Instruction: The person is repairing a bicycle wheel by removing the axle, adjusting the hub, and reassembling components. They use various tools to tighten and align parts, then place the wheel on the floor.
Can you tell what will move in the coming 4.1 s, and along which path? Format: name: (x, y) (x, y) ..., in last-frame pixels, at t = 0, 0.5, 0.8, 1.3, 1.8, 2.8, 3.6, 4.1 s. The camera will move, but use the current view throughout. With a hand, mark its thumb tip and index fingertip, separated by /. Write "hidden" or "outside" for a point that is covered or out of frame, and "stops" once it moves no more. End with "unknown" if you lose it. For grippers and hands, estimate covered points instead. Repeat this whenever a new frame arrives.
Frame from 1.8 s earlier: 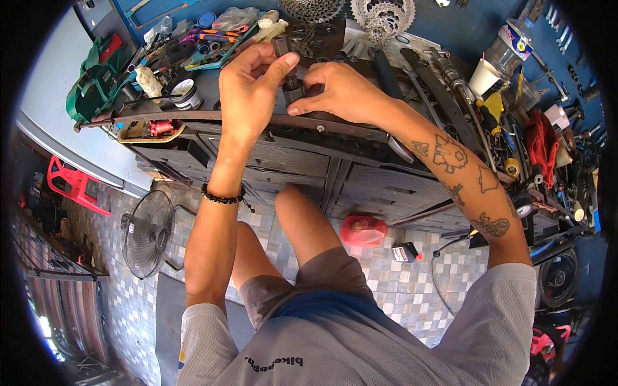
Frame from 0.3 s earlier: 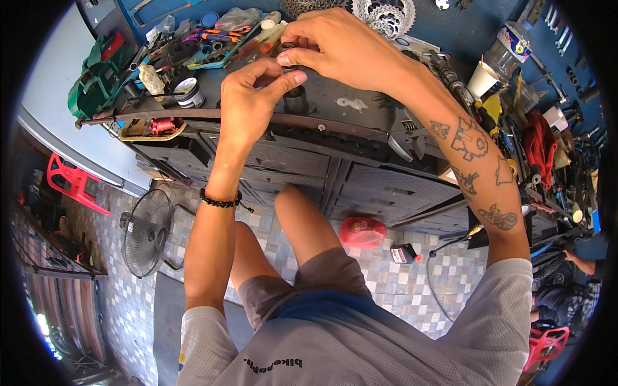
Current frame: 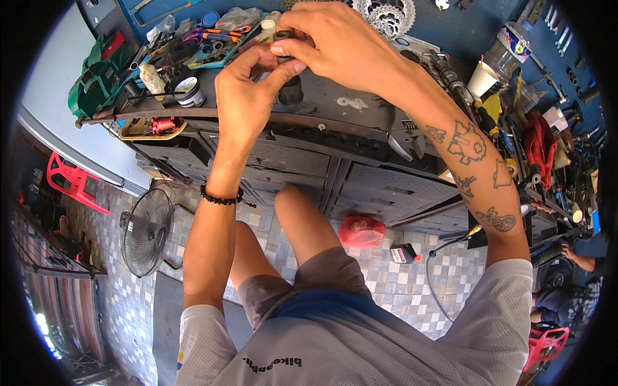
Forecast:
dark hex bearing puller collet: (285, 53) (287, 42) (297, 30) (429, 6) (478, 26) (272, 157) (254, 168) (250, 185)
dark cylindrical freehub body: (290, 91) (286, 80) (296, 69) (413, 39) (465, 54) (281, 199) (272, 197) hidden
black-handled adjustable wrench: (403, 124) (403, 124) (403, 124) (399, 103) (387, 32) (206, 244) (209, 243) (226, 255)
left hand: (300, 66)/(284, 62) (308, 79)/(292, 65) (304, 106)/(283, 95) (365, 95)/(374, 83) (383, 45)/(366, 46) (239, 195)/(227, 246) (247, 199)/(242, 238) (253, 211)/(251, 233)
right hand: (280, 45)/(286, 40) (282, 11)/(295, 11) outside outside (481, 11)/(481, 10) (281, 164)/(260, 142) (268, 181)/(239, 161) (259, 199)/(235, 184)

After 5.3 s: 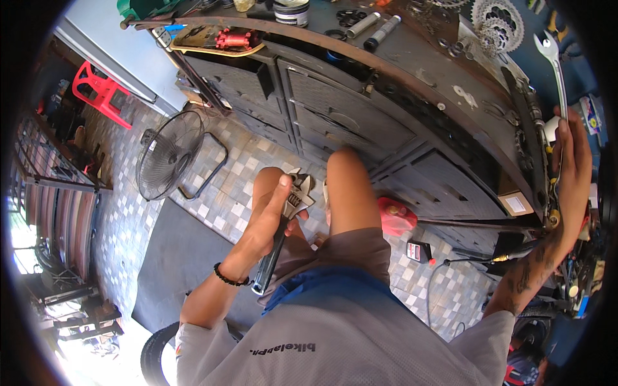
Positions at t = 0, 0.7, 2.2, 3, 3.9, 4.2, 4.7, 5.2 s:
dark hex bearing puller collet: (301, 181) (319, 202) (301, 165) (505, 213) (487, 262) (489, 257) (497, 270) (573, 240)
dark cylindrical freehub body: hidden (314, 184) (321, 159) (492, 236) (472, 280) (476, 275) (480, 286) hidden
black-handled adjustable wrench: (280, 232) (284, 224) (290, 215) (350, 232) (502, 121) (517, 125) stops
silver combination wrench: (558, 87) (360, 195) (502, 92) (502, 118) stops
long steel slide hammer: (539, 143) (539, 143) (539, 143) (539, 143) (539, 143) (540, 142) (552, 58) outside
left hand: (285, 176)/(304, 195) (322, 218)/(308, 208) (280, 168)/(303, 181) (449, 221)/(418, 199) (527, 95)/(530, 91) (539, 183)/(539, 191) unknown
right hand: (561, 130)/(555, 118) (387, 196)/(387, 185) (504, 96)/(504, 99) (502, 228)/(483, 200) (476, 266)/(486, 259) (474, 264)/(487, 258) (485, 279)/(495, 269) unknown

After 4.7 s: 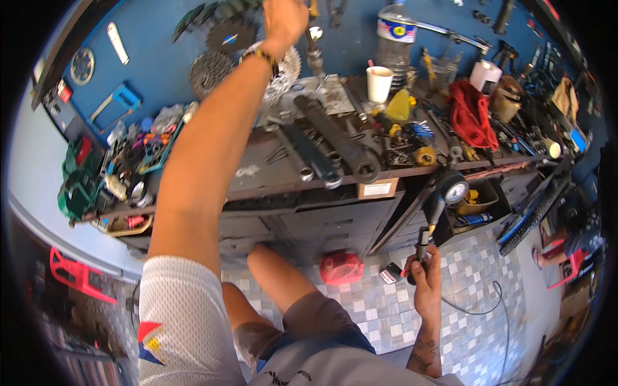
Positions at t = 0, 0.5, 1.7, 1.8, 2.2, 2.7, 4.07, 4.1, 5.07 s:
dark hex bearing puller collet: (422, 246) (400, 171) outside outside outside outside (249, 275) (249, 275) (291, 282)
dark cylindrical freehub body: (416, 272) (486, 137) outside outside outside outside (266, 258) (266, 258) hidden
long steel slide hammer: (313, 43) (192, 102) (178, 105) (182, 104) (185, 104) (181, 101) (205, 311) (205, 311) (212, 308)
red rag: (471, 116) (471, 116) (471, 116) (471, 116) (471, 116) (471, 116) (473, 117) (476, 117) (355, 275)
left hand: outside (158, 4)/outside outside/(147, 4) outside/(148, 4) (142, 2)/(155, 5) (134, 8)/(152, 10) (179, 331)/(172, 327) (178, 332)/(171, 329) (177, 309)/(170, 310)
right hand: (413, 264)/(421, 246) (435, 157)/(457, 83) outside outside outside outside (491, 95)/(502, 96) (497, 95)/(504, 98) (336, 307)/(306, 242)

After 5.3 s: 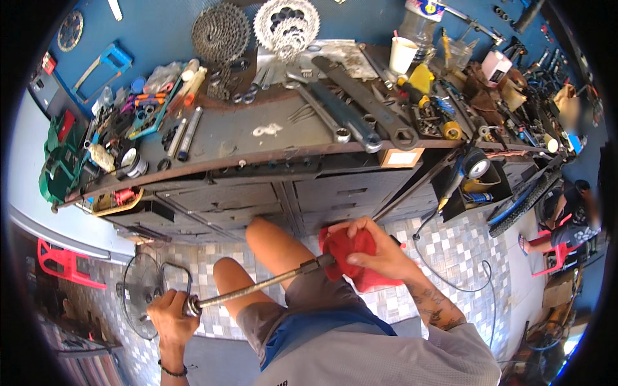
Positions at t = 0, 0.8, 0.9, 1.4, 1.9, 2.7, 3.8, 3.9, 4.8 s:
dark hex bearing puller collet: (313, 264) (260, 281) (244, 237) (214, 102) (265, 84) (157, 143) (167, 148) (160, 155) (163, 163)
long steel slide hammer: (232, 295) (138, 256) (124, 232) (97, 159) (226, 198) (172, 257) (184, 265) (181, 271) (189, 261)
red rag: (355, 256) (318, 279) (318, 283) (302, 244) (368, 190) (376, 143) stops
small metal spacer sleeve: hidden hidden hidden hidden hidden (285, 116) (229, 95) (210, 93) hidden
left hand: (189, 302)/(184, 303) (38, 183)/(47, 126) unknown
right hand: (350, 262)/(338, 231) (274, 290)/(281, 287) (281, 288)/(289, 287) (276, 246)/(286, 237) (362, 158)/(378, 126) (254, 75)/(293, 71) (225, 99)/(220, 90) (204, 97)/(198, 88) (147, 140)/(173, 134)

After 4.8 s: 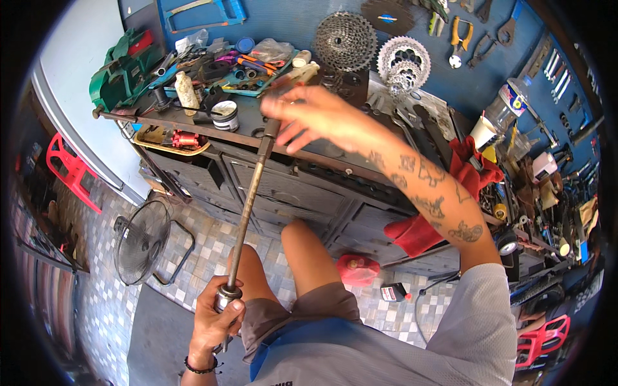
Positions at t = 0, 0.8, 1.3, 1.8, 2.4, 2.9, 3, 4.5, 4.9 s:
dark hex bearing puller collet: (270, 132) (385, 181) (375, 181) (434, 187) (456, 266) hidden hidden (432, 149) (449, 156)
long steel slide hammer: (240, 236) (319, 275) (310, 278) (298, 277) (405, 245) (539, 203) (534, 202) (525, 213) (525, 213)
left hand: (243, 303)/(238, 287) (291, 338)/(296, 318) (280, 339)/(290, 323) (284, 337)/(288, 322) (332, 227)/(380, 180) (278, 196)/(279, 154) (284, 199)/(285, 163) (423, 142)/(408, 149) (438, 141)/(425, 149)
right hand: (268, 102)/(281, 110) (405, 193)/(377, 175) (394, 188)/(364, 178) (442, 188)/(416, 183) (440, 282)/(456, 257) (537, 212)/(547, 211) (531, 211)/(541, 210) (417, 173)/(439, 154) (432, 172)/(442, 165)

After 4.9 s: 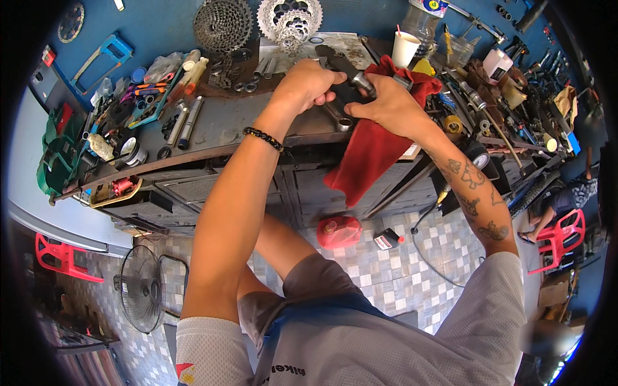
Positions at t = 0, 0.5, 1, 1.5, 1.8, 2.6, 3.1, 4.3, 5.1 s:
dark hex bearing puller collet: (364, 86) (392, 81) (295, 61) (248, 146) (248, 156) (231, 190) (238, 195) (193, 220) (180, 231)
black-handled adjustable wrench: (340, 92) (275, 37) (248, 198) (243, 219) (246, 224) (249, 237) (258, 239) (210, 243) (204, 251)
silver combination wrench: (335, 114) (335, 114) (335, 114) (335, 114) (335, 114) (335, 114) (335, 114) (250, 187) (223, 236)
left hand: (346, 75)/(334, 90) outside (241, 163)/(265, 201) (236, 186)/(256, 233) (239, 197)/(256, 241) (239, 214)/(271, 236) (248, 221)/(275, 211) (174, 223)/(210, 229) (170, 238)/(202, 233)
right hand: (347, 111)/(363, 98) (376, 98)/(387, 83) (306, 86)/(288, 50) (274, 159)/(237, 135) (274, 166)/(237, 145) (262, 190)/(220, 178) (263, 196)/(222, 154) (296, 202)/(275, 182) (258, 264)/(250, 247)

